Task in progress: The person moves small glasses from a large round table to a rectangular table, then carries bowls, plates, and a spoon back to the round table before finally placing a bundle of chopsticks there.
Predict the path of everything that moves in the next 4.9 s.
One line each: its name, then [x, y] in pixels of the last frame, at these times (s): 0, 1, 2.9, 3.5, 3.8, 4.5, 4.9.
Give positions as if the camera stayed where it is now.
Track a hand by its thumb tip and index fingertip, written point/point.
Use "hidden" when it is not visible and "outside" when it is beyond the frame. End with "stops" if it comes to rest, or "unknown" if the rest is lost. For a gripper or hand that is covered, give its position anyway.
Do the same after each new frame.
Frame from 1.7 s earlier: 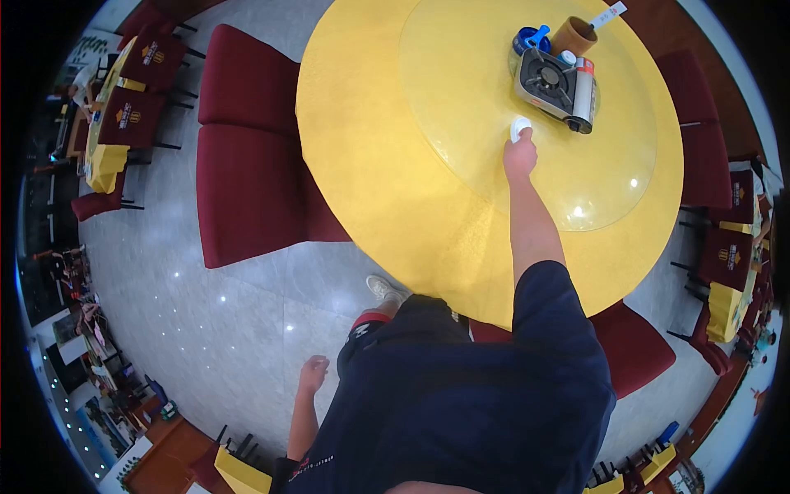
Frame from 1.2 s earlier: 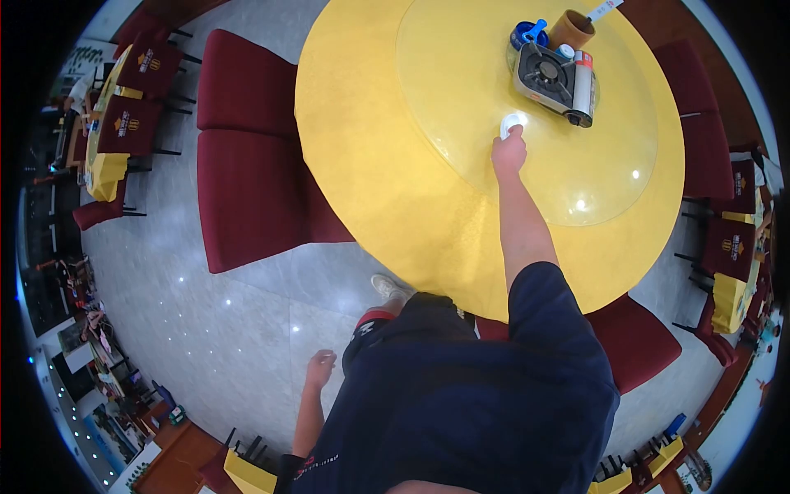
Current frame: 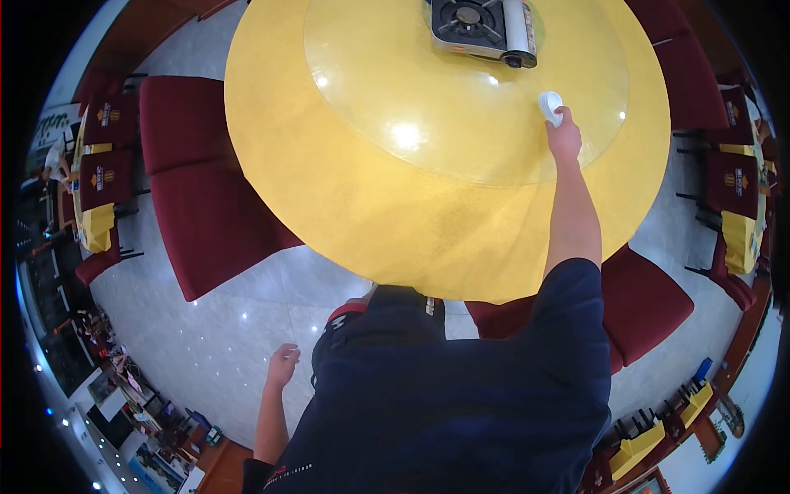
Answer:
stack of white ceramic spoons: [552, 110] [520, 157] stops
left hand: [298, 352]/[296, 348] [344, 365]/[343, 360] [506, 403]/[507, 399] [518, 460]/[520, 455] [512, 420]/[510, 414] [506, 493]/[506, 490] outside
right hand: [549, 123]/[559, 113] [490, 213]/[505, 200] [404, 445]/[402, 441] [431, 458]/[429, 455] [453, 484]/[452, 481] outside outside

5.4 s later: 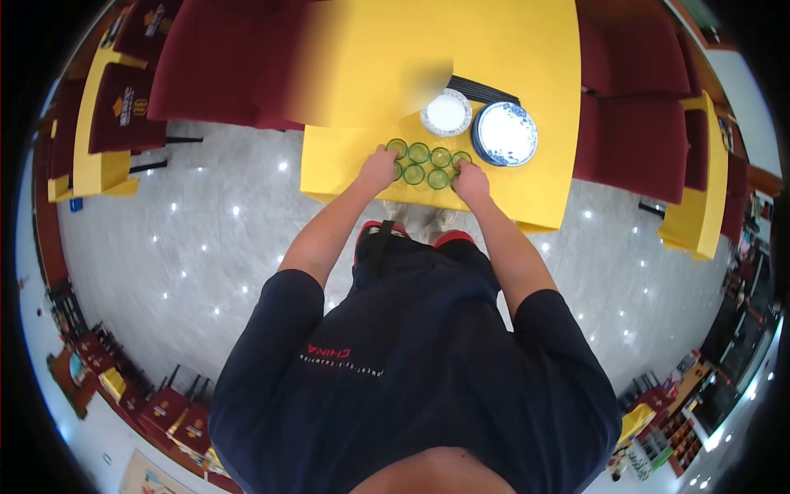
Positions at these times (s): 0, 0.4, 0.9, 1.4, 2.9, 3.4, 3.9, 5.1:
pair of small green glasses: [395, 158] [371, 176] [373, 259] [528, 308] [539, 412] [501, 471] [471, 487] [455, 488]
pair of small green glasses: [460, 169] [477, 209] [472, 353] [404, 382] [485, 461] [475, 474] [457, 489] [449, 488]
left hand: [392, 167]/[396, 157] [370, 180]/[372, 175] [376, 256]/[373, 249] [522, 308]/[521, 305] [538, 412]/[542, 409] [501, 471]/[501, 469] [473, 486]/[473, 485] [457, 487]/[456, 486]
right hand: [459, 177]/[459, 168] [472, 212]/[474, 207] [469, 351]/[471, 349] [406, 381]/[403, 380] [488, 462]/[486, 460] [476, 474]/[474, 473] [458, 489]/[457, 488] [449, 488]/[449, 487]

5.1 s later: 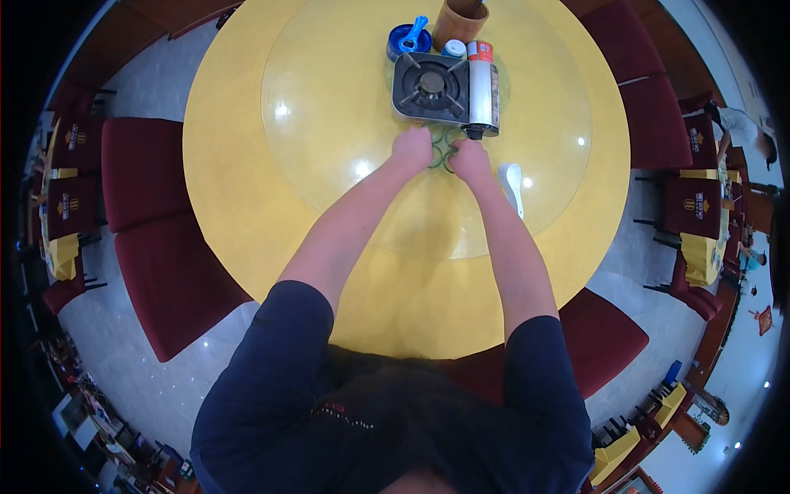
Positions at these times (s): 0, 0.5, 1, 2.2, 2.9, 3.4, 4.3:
pair of small green glasses: [432, 147] [433, 146] [412, 145] stops
pair of small green glasses: [454, 151] [456, 150] [430, 149] stops
left hand: [424, 150]/[422, 146] [424, 151]/[426, 148] [386, 202]/[383, 189] [395, 317]/[400, 313] [448, 453]/[449, 448] [474, 465]/[475, 460] [512, 493]/[515, 491]
right hand: [457, 156]/[454, 150] [452, 156]/[454, 145] [476, 271]/[480, 265] [383, 459]/[381, 456] [343, 467]/[341, 463] [390, 480]/[388, 479] outside

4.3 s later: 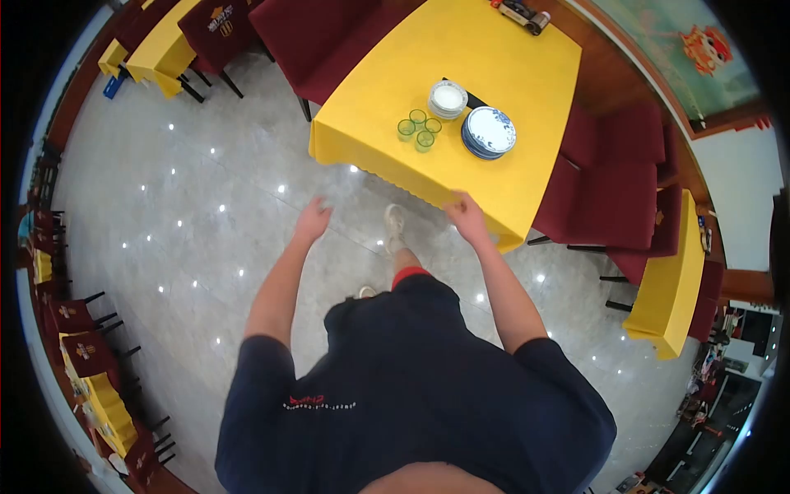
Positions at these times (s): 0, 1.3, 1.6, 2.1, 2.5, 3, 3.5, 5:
pair of small green glasses: [411, 125] [373, 349] [454, 412] [488, 447] [531, 388] [486, 478] outside outside
pair of small green glasses: [428, 135] [356, 251] [360, 366] [355, 387] [380, 473] outside outside outside
left hand: [327, 212]/[321, 204] [380, 339]/[378, 339] [454, 402]/[451, 401] [485, 437]/[486, 436] [529, 383]/[532, 383] [487, 471]/[489, 470] outside outside
right hand: [447, 209]/[452, 198] [361, 240]/[355, 240] [361, 355]/[356, 356] [354, 379]/[350, 375] [378, 466]/[375, 463] [369, 493]/[367, 490] outside outside

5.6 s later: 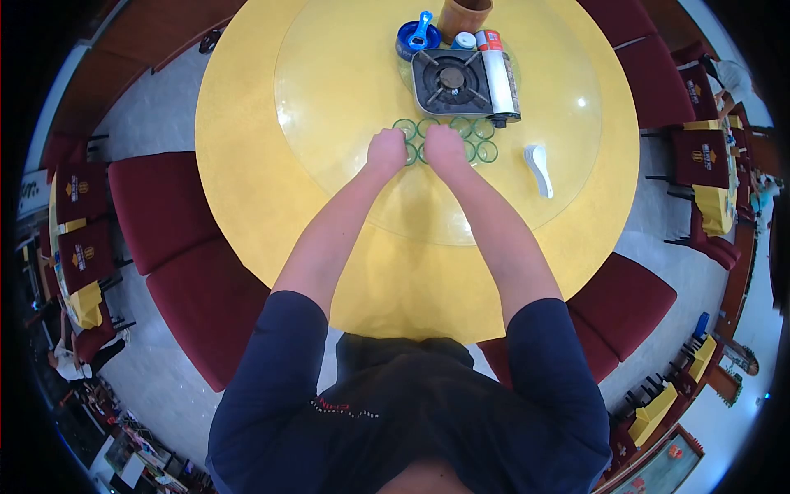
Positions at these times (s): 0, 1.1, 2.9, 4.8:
left hand: [398, 147]/[399, 145] [410, 141]/[409, 128] [452, 412]/[456, 403] [530, 423]/[529, 420]
right hand: [432, 141]/[432, 141] [517, 213]/[517, 214] [388, 442]/[385, 439] [497, 493]/[495, 491]

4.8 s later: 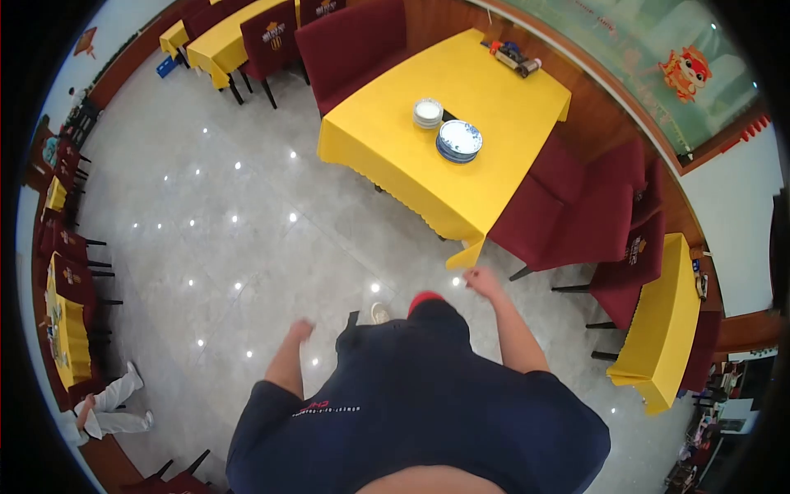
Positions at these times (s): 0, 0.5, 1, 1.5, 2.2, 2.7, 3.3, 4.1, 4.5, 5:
stack of small white bowls: [428, 112] [428, 112] [429, 132] [370, 152] [375, 403] [350, 473] outside outside outside outside
left hand: [313, 330]/[311, 332] [404, 125]/[391, 128] [424, 136]/[420, 138] [365, 161]/[356, 160] [384, 401]/[377, 405] [361, 469]/[359, 471] outside outside outside outside
right hand: [465, 276]/[465, 279] [446, 121]/[454, 118] [434, 132]/[436, 133] [374, 149]/[372, 149] [363, 394]/[351, 392] [342, 467]/[336, 463] outside outside outside outside

